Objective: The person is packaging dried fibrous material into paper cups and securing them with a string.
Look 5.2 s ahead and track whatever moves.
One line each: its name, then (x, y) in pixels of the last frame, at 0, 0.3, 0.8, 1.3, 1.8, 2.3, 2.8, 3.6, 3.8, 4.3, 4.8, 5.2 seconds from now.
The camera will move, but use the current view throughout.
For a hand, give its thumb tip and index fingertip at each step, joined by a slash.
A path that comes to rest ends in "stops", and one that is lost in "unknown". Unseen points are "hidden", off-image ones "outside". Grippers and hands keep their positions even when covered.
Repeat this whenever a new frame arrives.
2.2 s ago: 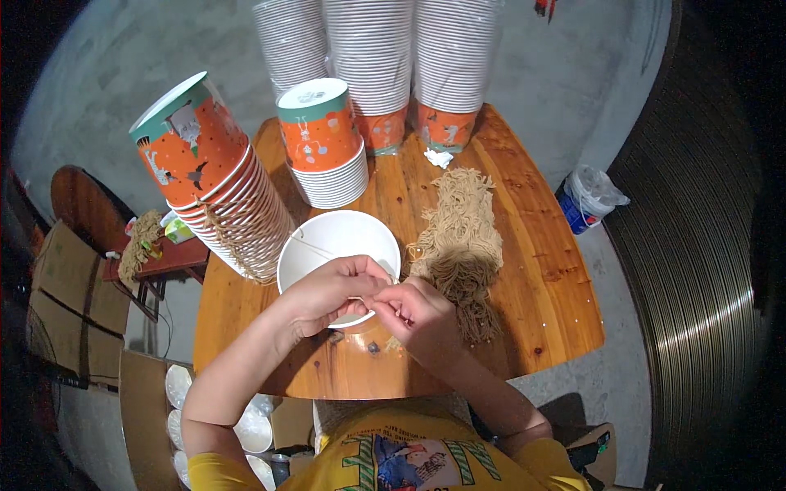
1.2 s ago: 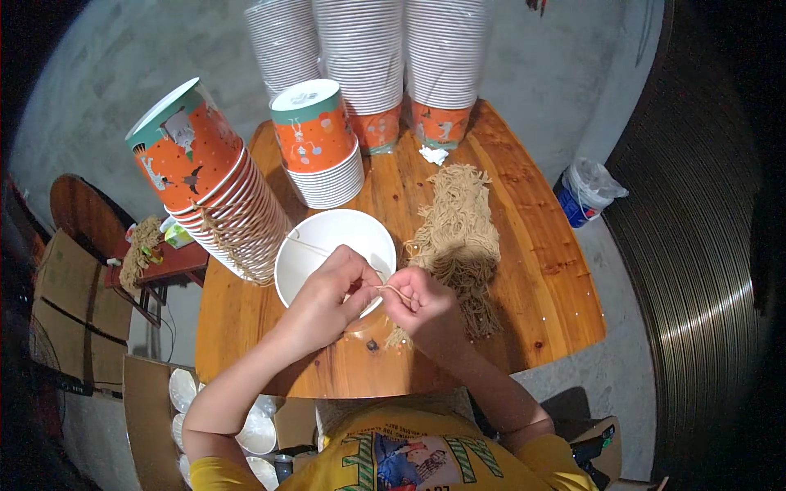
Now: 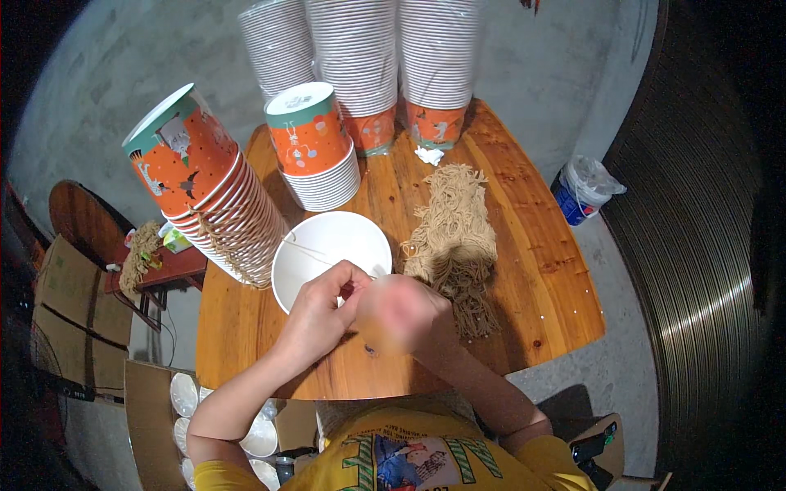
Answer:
left hand: (367, 293)/(363, 287) (369, 292)/(364, 288) (371, 290)/(364, 276) (374, 291)/(366, 272) (375, 292)/(370, 271) (377, 295)/(376, 283) (377, 290)/(372, 286) (355, 354)/(346, 346) (372, 331)/(383, 323) (373, 318)/(378, 312) (372, 321)/(378, 317) (367, 313)/(374, 312)
right hand: (382, 298)/(389, 295) (383, 299)/(389, 294) (384, 294)/(391, 293) (389, 295)/(394, 285) (391, 293)/(395, 285) (392, 297)/(397, 294) (389, 312)/(392, 310) (387, 339)/(397, 331) (388, 351)/(391, 350) (388, 354)/(381, 349) stops

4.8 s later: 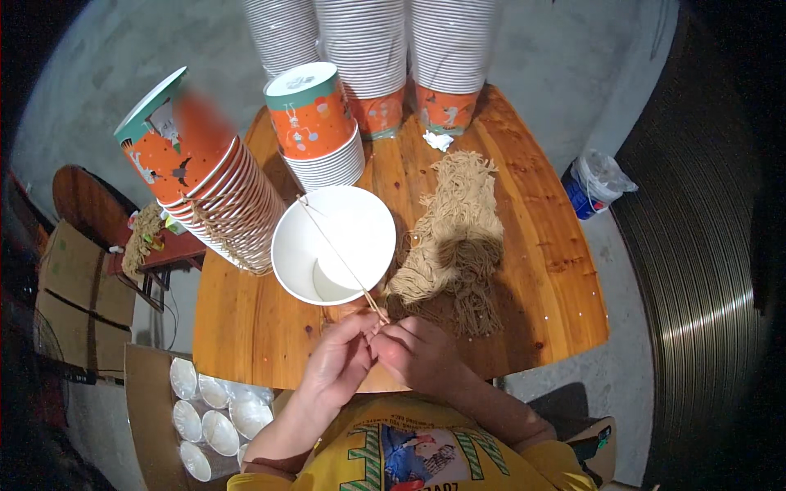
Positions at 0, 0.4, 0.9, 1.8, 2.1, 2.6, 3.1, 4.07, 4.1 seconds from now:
orange Halloween paper bucket: (334, 248) (333, 248) (340, 234) (342, 248) (254, 214) (272, 253) (222, 222) (155, 111) (159, 115)
piece of jute string: (348, 270) (346, 268) (350, 260) hidden hidden (262, 179) (234, 169) (191, 156) (195, 159)
left hand: (369, 316)/(376, 312) (365, 307)/(372, 306) (353, 288)/(360, 288) (301, 287)/(286, 242) (282, 353)/(144, 250) (294, 338)/(214, 276) (159, 329)/(165, 230) (149, 136)/(94, 113) (152, 139)/(98, 116)
right hand: (382, 350)/(376, 342) (385, 351)/(376, 347) (377, 361)/(370, 361) (398, 228)/(401, 218) (344, 135)/(344, 151) (316, 182)/(326, 184) (284, 101)/(286, 126) (203, 89)/(209, 77) (205, 92)/(211, 81)

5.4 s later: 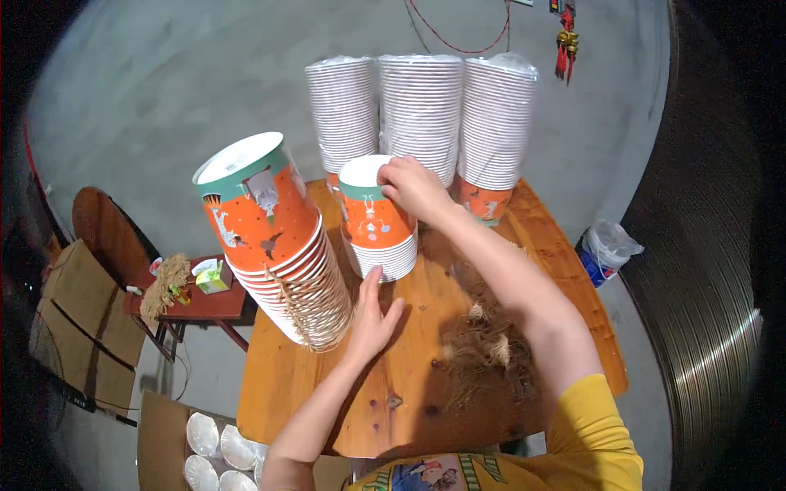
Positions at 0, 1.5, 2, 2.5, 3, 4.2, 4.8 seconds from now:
orange Halloween paper bucket: (376, 203) (400, 322) stops
piece of jute string: hidden hidden hidden (473, 329) (459, 369) (439, 356) (436, 351)
left hand: (400, 302)/(378, 269) (407, 358)/(410, 340) (416, 370)/(424, 351) (445, 359)/(446, 330) (443, 386)/(450, 383) (412, 371)/(414, 354) (413, 365)/(417, 349)
right hand: (386, 188)/(387, 181) (503, 314)/(503, 310) (475, 332)/(479, 327) (484, 333)/(489, 330) (509, 332)/(508, 333) (448, 363)/(457, 360) (439, 357)/(449, 355)

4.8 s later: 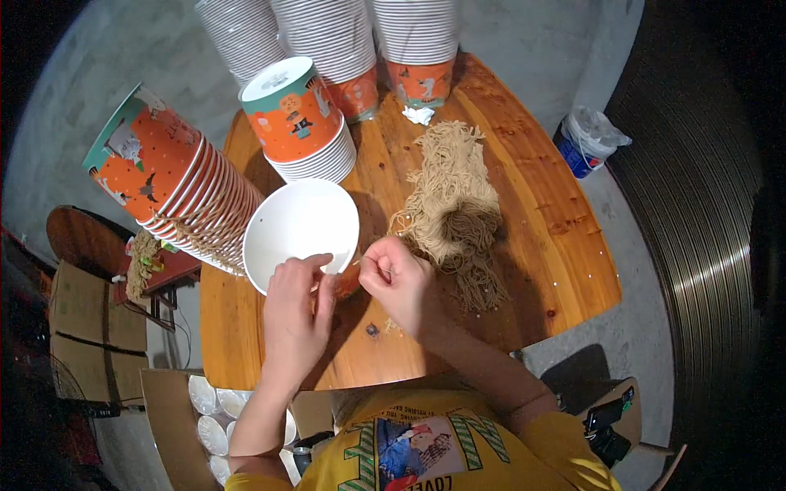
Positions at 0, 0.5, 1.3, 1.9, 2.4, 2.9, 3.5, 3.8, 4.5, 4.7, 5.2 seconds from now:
piece of jute string: (360, 261) (363, 265) (361, 260) (360, 279) (356, 294) (363, 267) (357, 261) (355, 260) (352, 279) (352, 273) (353, 267)
left hand: (328, 282)/(326, 263) (331, 269)/(328, 253) (332, 270)/(331, 254) (356, 294)/(357, 274) (350, 302)/(342, 295) (336, 283)/(327, 268) (336, 282)/(335, 261) (337, 281)/(336, 260) (349, 282)/(341, 271) (348, 279)/(340, 273) (334, 280)/(329, 256)
right hand: (366, 268)/(376, 265) (375, 271)/(384, 269) (370, 263)/(377, 262) (369, 289)/(378, 284) (365, 299)/(368, 297) (366, 274)/(372, 271) (359, 266)/(365, 263) (358, 263)/(361, 262) (361, 284)/(359, 285) (361, 281)/(361, 280) (362, 273)/(366, 268)

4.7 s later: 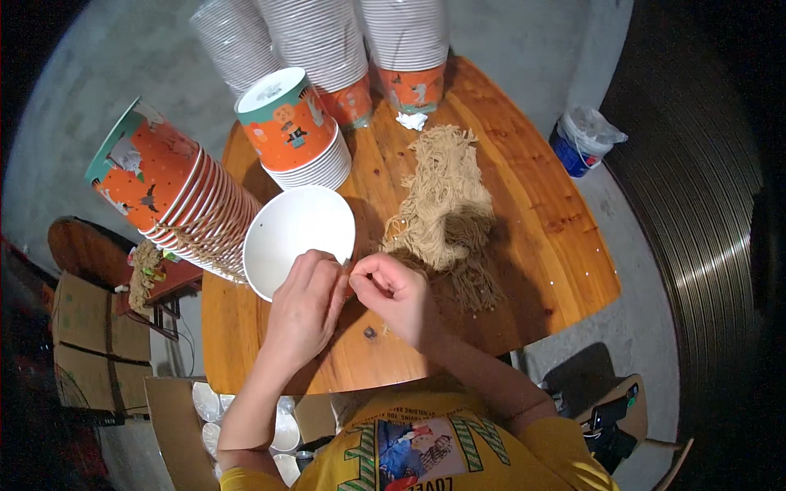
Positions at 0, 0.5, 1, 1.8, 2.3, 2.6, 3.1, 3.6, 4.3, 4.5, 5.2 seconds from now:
piece of jute string: (349, 277) (350, 271) (340, 266) (364, 279) (376, 270) (354, 245) (369, 234) (364, 239) (365, 237) (374, 231) (377, 239)
left hand: (344, 283)/(336, 277) (331, 285)/(326, 261) (319, 281)/(323, 258) (346, 272)/(351, 274) (345, 255)/(339, 259) (344, 243)/(341, 240) (363, 249)/(366, 241) (368, 242)/(374, 237) (367, 239)/(376, 243) (368, 238)/(375, 242) (375, 251)/(375, 250)
right hand: (358, 285)/(357, 284) (359, 277)/(362, 272) (351, 271)/(355, 269) (369, 273)/(368, 272) (385, 251)/(390, 249) (360, 253)/(363, 251) (364, 232)/(364, 230) (357, 203)/(352, 219) (376, 228)/(380, 220) (378, 241)/(388, 227) (384, 233)/(391, 241)

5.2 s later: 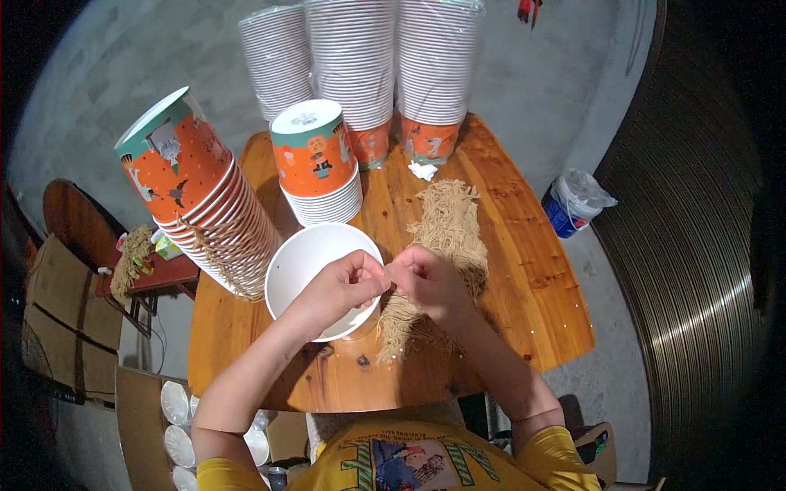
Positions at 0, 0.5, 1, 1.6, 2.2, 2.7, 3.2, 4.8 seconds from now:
left hand: (384, 286)/(383, 284) (373, 271)/(374, 273) (371, 279)/(372, 273) (371, 277)/(373, 261) (370, 285)/(367, 277) (365, 281)/(359, 279) (369, 281)/(361, 256) (372, 280)/(363, 259)
right hand: (395, 271)/(398, 279) (383, 283)/(386, 288) (392, 288)/(386, 277) (382, 286)/(390, 280) stops

